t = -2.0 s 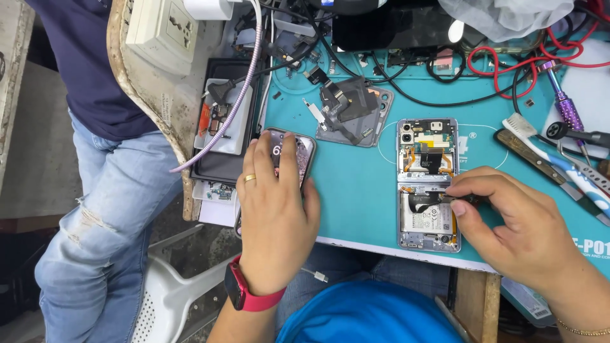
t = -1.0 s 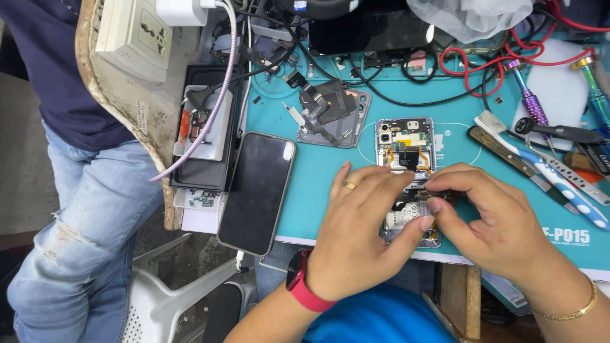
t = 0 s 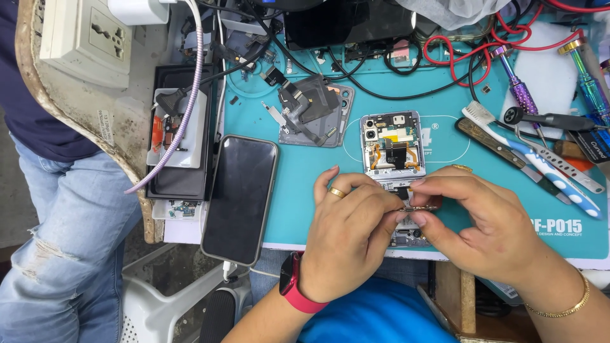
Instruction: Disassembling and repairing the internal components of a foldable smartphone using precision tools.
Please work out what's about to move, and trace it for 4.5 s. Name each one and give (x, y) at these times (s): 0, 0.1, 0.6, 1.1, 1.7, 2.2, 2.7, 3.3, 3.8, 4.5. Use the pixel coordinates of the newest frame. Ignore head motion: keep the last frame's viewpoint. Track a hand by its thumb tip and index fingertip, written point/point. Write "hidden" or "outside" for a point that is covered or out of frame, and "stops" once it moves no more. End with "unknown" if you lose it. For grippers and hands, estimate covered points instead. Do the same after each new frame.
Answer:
right hand: (415, 217)/(415, 186) (417, 215)/(414, 186) (416, 217)/(414, 188) (428, 212)/(422, 207) (419, 216)/(423, 208) (417, 218)/(427, 207) (418, 223)/(422, 190) (417, 218)/(421, 185) (416, 218)/(416, 209) (417, 217)/(418, 209)

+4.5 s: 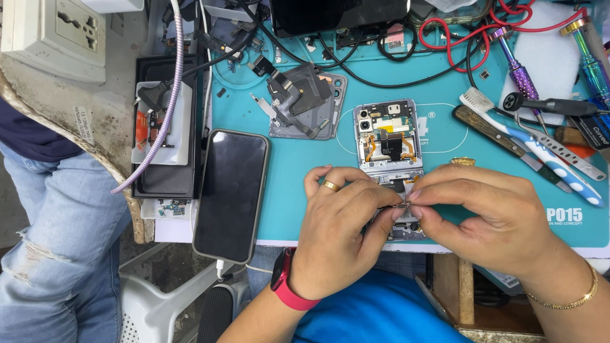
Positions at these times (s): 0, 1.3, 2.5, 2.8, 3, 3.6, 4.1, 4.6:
small narrow circuit board: (402, 204) (407, 201) (415, 233) stops
left hand: (399, 206)/(396, 207) (398, 208)/(394, 204) (397, 225)/(403, 221) (387, 235)/(408, 234) (384, 232)/(410, 237) (386, 233)/(414, 237) (392, 237)/(412, 236) (397, 238)/(413, 233)
right hand: (414, 211)/(416, 203) (415, 210)/(413, 192) (450, 192)/(443, 162) (454, 170)/(455, 149) (450, 172)/(449, 152) (442, 176)/(438, 159) (439, 179)/(435, 161) (426, 252)/(421, 235)

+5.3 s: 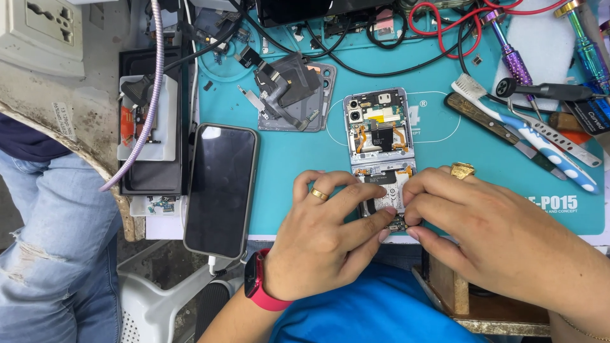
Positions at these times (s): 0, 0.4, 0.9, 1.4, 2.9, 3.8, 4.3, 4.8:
right hand: (413, 235)/(414, 227) (412, 238)/(414, 227) (413, 232)/(407, 223) (420, 229)/(410, 216) (412, 222)/(406, 218) (409, 224)/(410, 209) (407, 221)/(406, 207) (406, 219)/(399, 190)

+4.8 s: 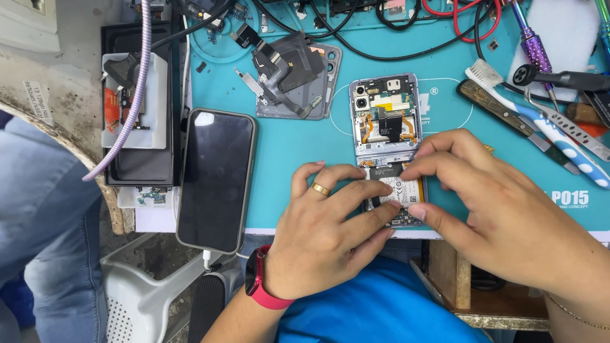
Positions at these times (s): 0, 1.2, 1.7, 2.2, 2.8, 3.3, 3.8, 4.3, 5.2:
opened foldable smartphone: (390, 152) (390, 152) (390, 152) (390, 152) (390, 152) (390, 152) (389, 154) (392, 157) (404, 217)
small narrow circuit board: (403, 218) (399, 216) (399, 216) (399, 216) (399, 216) (399, 216) (388, 222) (388, 226) (400, 268)
left hand: (392, 225)/(395, 207) (391, 224)/(386, 202) (390, 224)/(390, 207) (376, 216)/(376, 199) (362, 206)/(365, 196) (356, 196)/(353, 176) (413, 208)/(366, 149) (423, 210)/(373, 143) (415, 216)/(419, 203)
right hand: (412, 214)/(404, 183) (404, 211)/(408, 166) (424, 199)/(408, 155) (432, 213)/(412, 158) (427, 215)/(408, 160) (438, 198)/(413, 156) (453, 204)/(429, 147) (434, 197)/(425, 136) (422, 223)/(413, 180)

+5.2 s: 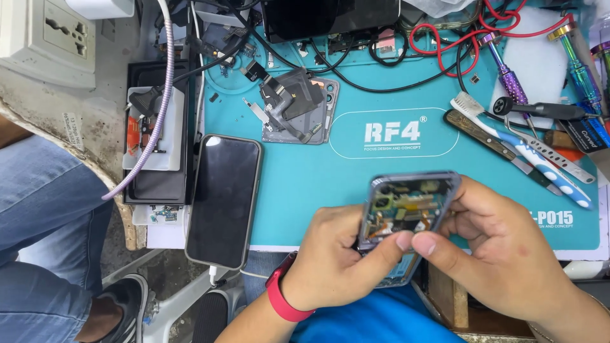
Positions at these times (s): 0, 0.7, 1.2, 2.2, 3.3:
opened foldable smartphone: (398, 233) (405, 247) (400, 247) (414, 246) (421, 241)
small narrow circuit board: (393, 281) (388, 291) (381, 294) (385, 297) (398, 297)
left hand: (404, 232)/(409, 220) (407, 250)/(399, 248) (406, 249)/(396, 249) (398, 235)/(370, 250) (385, 257)/(402, 231)
right hand: (414, 239)/(406, 199) (415, 236)/(411, 229) (416, 232)/(411, 217) (415, 226)/(409, 211) (418, 211)/(430, 204)

